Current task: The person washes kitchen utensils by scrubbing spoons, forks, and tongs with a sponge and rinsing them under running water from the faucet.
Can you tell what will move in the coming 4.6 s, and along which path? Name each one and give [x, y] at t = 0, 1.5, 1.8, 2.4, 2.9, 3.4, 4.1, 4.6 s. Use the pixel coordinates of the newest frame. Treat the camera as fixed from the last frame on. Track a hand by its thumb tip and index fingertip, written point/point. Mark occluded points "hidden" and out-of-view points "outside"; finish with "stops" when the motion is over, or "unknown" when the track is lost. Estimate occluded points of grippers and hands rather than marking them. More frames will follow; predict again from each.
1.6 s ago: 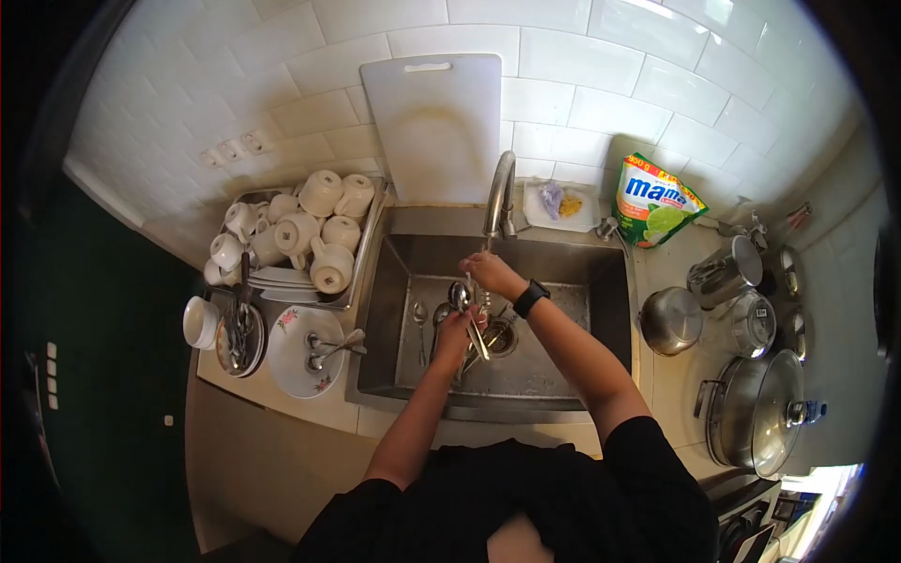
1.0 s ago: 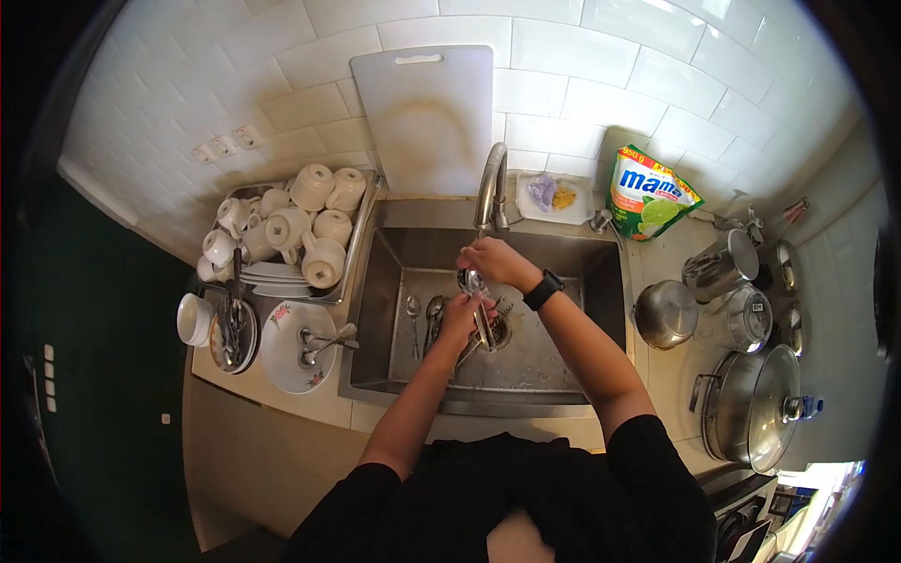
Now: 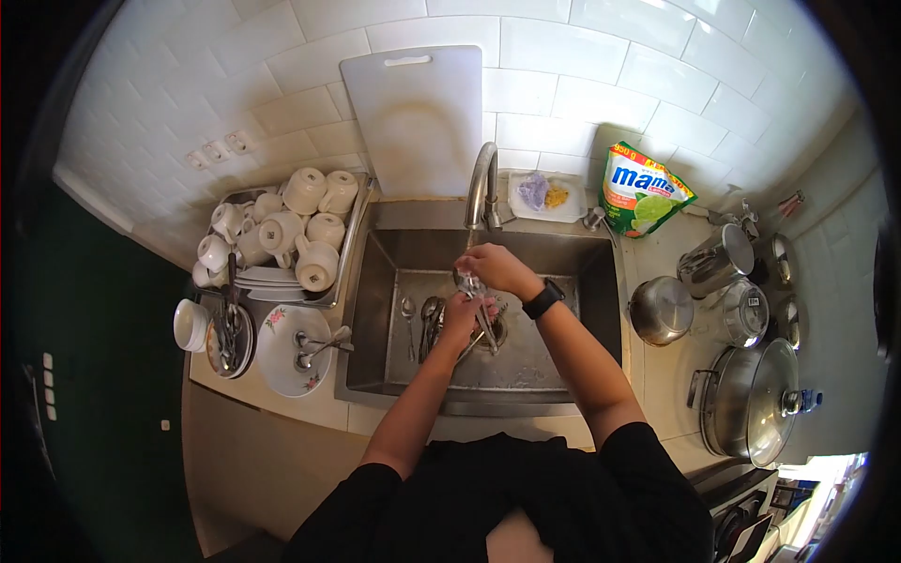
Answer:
first bunch of metal spoons: [477, 303] [488, 286] [483, 284] [490, 277] [483, 287] [488, 287] [486, 292] [483, 283]
left hand: [480, 295]/[484, 297] [481, 261]/[494, 259] [475, 247]/[482, 253] [475, 247]/[480, 246] [484, 257]/[482, 246] [482, 249]/[493, 249] [482, 256]/[483, 245] [478, 256]/[480, 255]
right hand: [465, 262]/[466, 264] [497, 295]/[493, 299] [486, 296]/[481, 308] [495, 298]/[493, 305] [486, 303]/[481, 311] [486, 308]/[492, 308] [486, 310]/[495, 316] [485, 304]/[495, 307]

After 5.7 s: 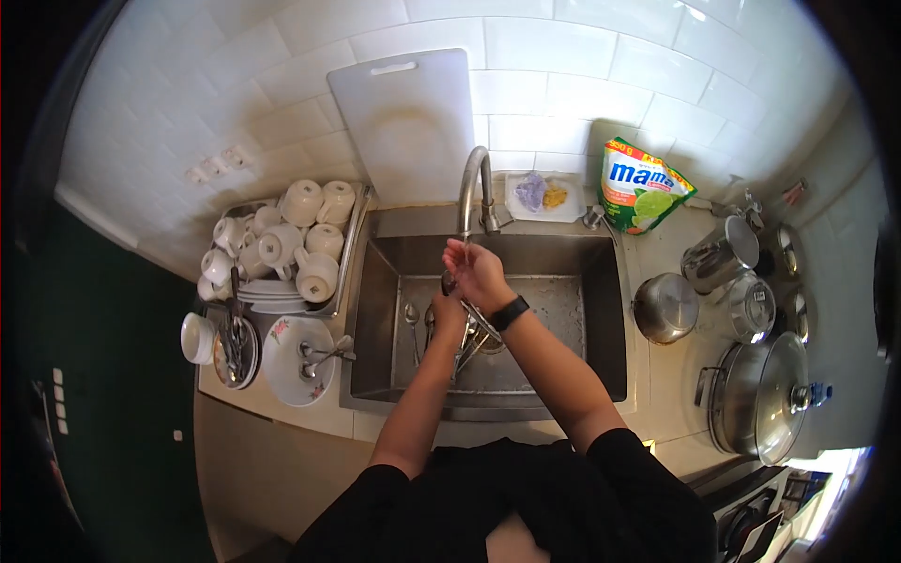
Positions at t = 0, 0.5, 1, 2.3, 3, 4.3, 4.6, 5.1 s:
first bunch of metal spoons: [467, 307] [473, 314] [473, 292] [488, 285] [481, 284] [482, 289] [483, 279] [479, 287]
left hand: [459, 278]/[459, 276] [461, 284]/[467, 281] [475, 278]/[478, 273] [476, 262]/[484, 250] [483, 268]/[480, 262] [485, 265]/[491, 257] [476, 254]/[485, 253] [480, 263]/[485, 255]
right hand: [466, 246]/[450, 244] [453, 286]/[453, 285] [483, 300]/[487, 298] [491, 299]/[485, 313] [484, 297]/[476, 306] [484, 301]/[477, 312] [487, 289]/[479, 295] [485, 298]/[481, 305]

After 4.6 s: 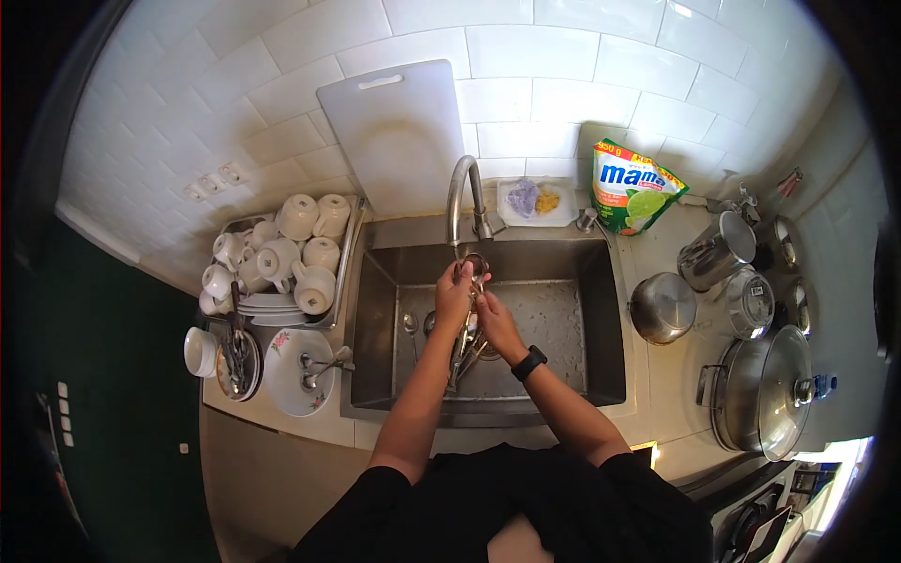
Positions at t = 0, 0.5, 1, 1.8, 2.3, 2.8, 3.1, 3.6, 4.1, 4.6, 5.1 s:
first bunch of metal spoons: [476, 287] [473, 295] [447, 297] [464, 297] [438, 339] [458, 338] [376, 343] [318, 377] [323, 380] stops
left hand: [467, 262]/[477, 261] [472, 271]/[477, 263] [434, 278]/[447, 278] [457, 278]/[469, 277] [430, 330]/[446, 322] [403, 374]/[411, 368] [365, 397]/[375, 390] [301, 408]/[299, 400] [305, 398]/[294, 378] [409, 385]/[412, 378] [436, 335]/[424, 338]
right hand: [481, 297]/[473, 303] [479, 305]/[476, 313] [454, 259]/[446, 266] [496, 263]/[499, 244] [451, 358]/[448, 372] [469, 358]/[477, 359] [383, 370]/[395, 368] [328, 387]/[334, 381] [330, 390]/[331, 378] [433, 385]/[442, 377] [492, 382]/[497, 374]

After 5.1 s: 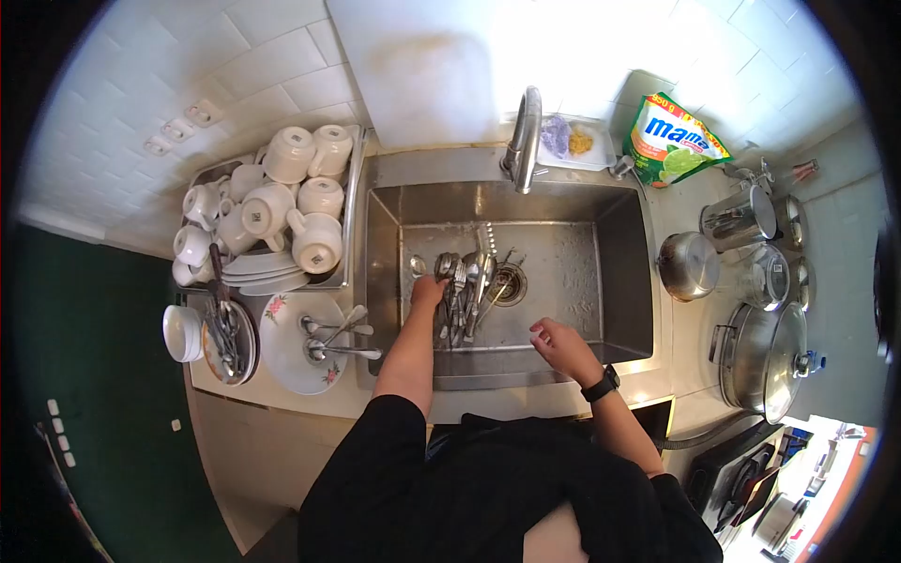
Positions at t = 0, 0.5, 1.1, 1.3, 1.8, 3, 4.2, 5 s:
second bunch of metal spoons: [443, 277] [430, 278] [425, 253] [479, 247] [524, 254] [510, 249] [492, 264] [488, 269]
yellow and purple sponge: [567, 139] [567, 139] [567, 139] [567, 139] [567, 139] [567, 139] [563, 138] [547, 139]
left hand: [448, 281]/[433, 284] [436, 286]/[428, 286] [431, 256]/[430, 263] [477, 246]/[489, 251] [525, 254]/[535, 247] [512, 246]/[519, 252] [492, 274]/[500, 265] [491, 278]/[497, 272]
right hand: [535, 341]/[537, 331] [523, 332]/[524, 322] [539, 332]/[539, 321] [557, 274]/[558, 262] [518, 172]/[518, 168] [539, 163]/[528, 177] [585, 130]/[592, 125] [557, 136]/[556, 135]

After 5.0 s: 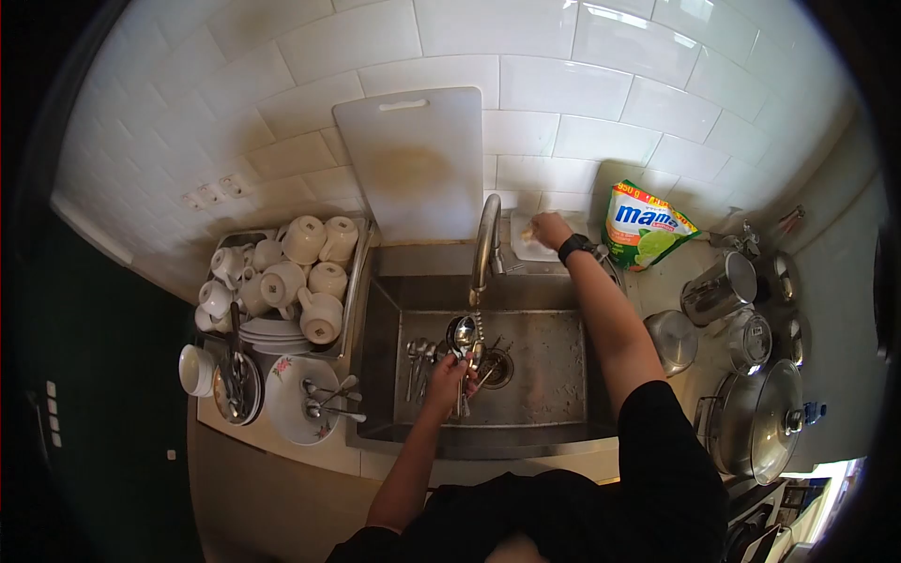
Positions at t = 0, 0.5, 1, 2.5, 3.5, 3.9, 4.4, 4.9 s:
second bunch of metal spoons: [462, 353] [453, 358] [447, 355] [452, 372] stops
yellow and purple sponge: [529, 234] [546, 207] [545, 221] [481, 327] [490, 344] [478, 360] [468, 358] [484, 352]
left hand: [464, 361]/[471, 356] [455, 368]/[463, 363] [448, 370]/[457, 359] [463, 379]/[466, 384] [463, 383]/[462, 391] [454, 373]/[458, 381] [449, 369]/[462, 379] [455, 378]/[463, 373]
right hand: [536, 230]/[537, 230] [550, 208]/[546, 205] [547, 223]/[543, 225] [469, 336]/[469, 338] [480, 346]/[481, 344] [464, 357]/[461, 355] [457, 368]/[452, 366] [464, 365]/[467, 335]

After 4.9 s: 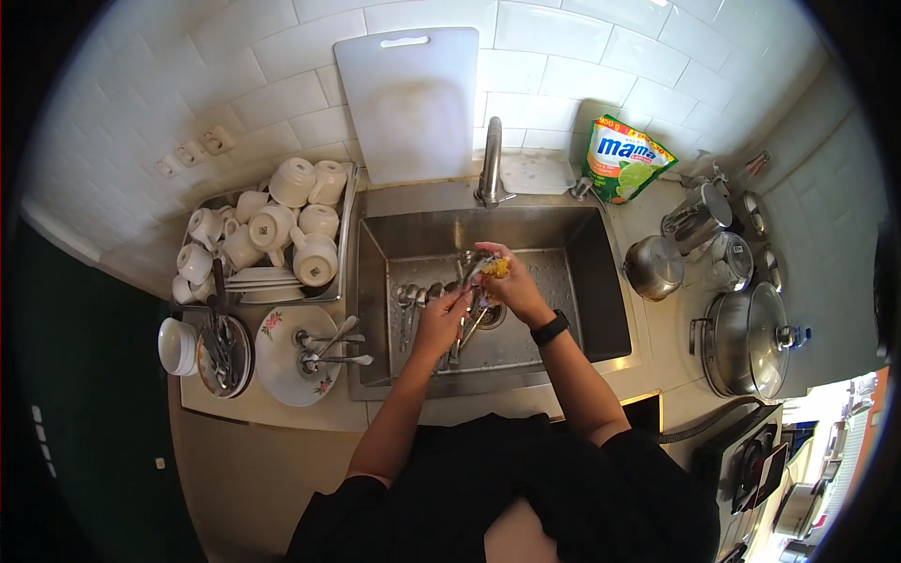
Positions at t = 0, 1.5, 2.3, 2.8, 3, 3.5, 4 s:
second bunch of metal spoons: [469, 287] [449, 283] [460, 286] [464, 288] [463, 286] [468, 292] [470, 291]
left hand: [468, 296]/[473, 294] [467, 301]/[465, 300] [476, 303]/[476, 305] [467, 298]/[471, 302] [465, 295]/[468, 302] [473, 308]/[474, 314] [476, 308]/[475, 311]
right hand: [478, 279]/[477, 250] [485, 249]/[478, 241] [479, 262]/[480, 254] [479, 270]/[486, 254] [504, 251]/[511, 244] [481, 277]/[484, 254] [480, 269]/[489, 246]

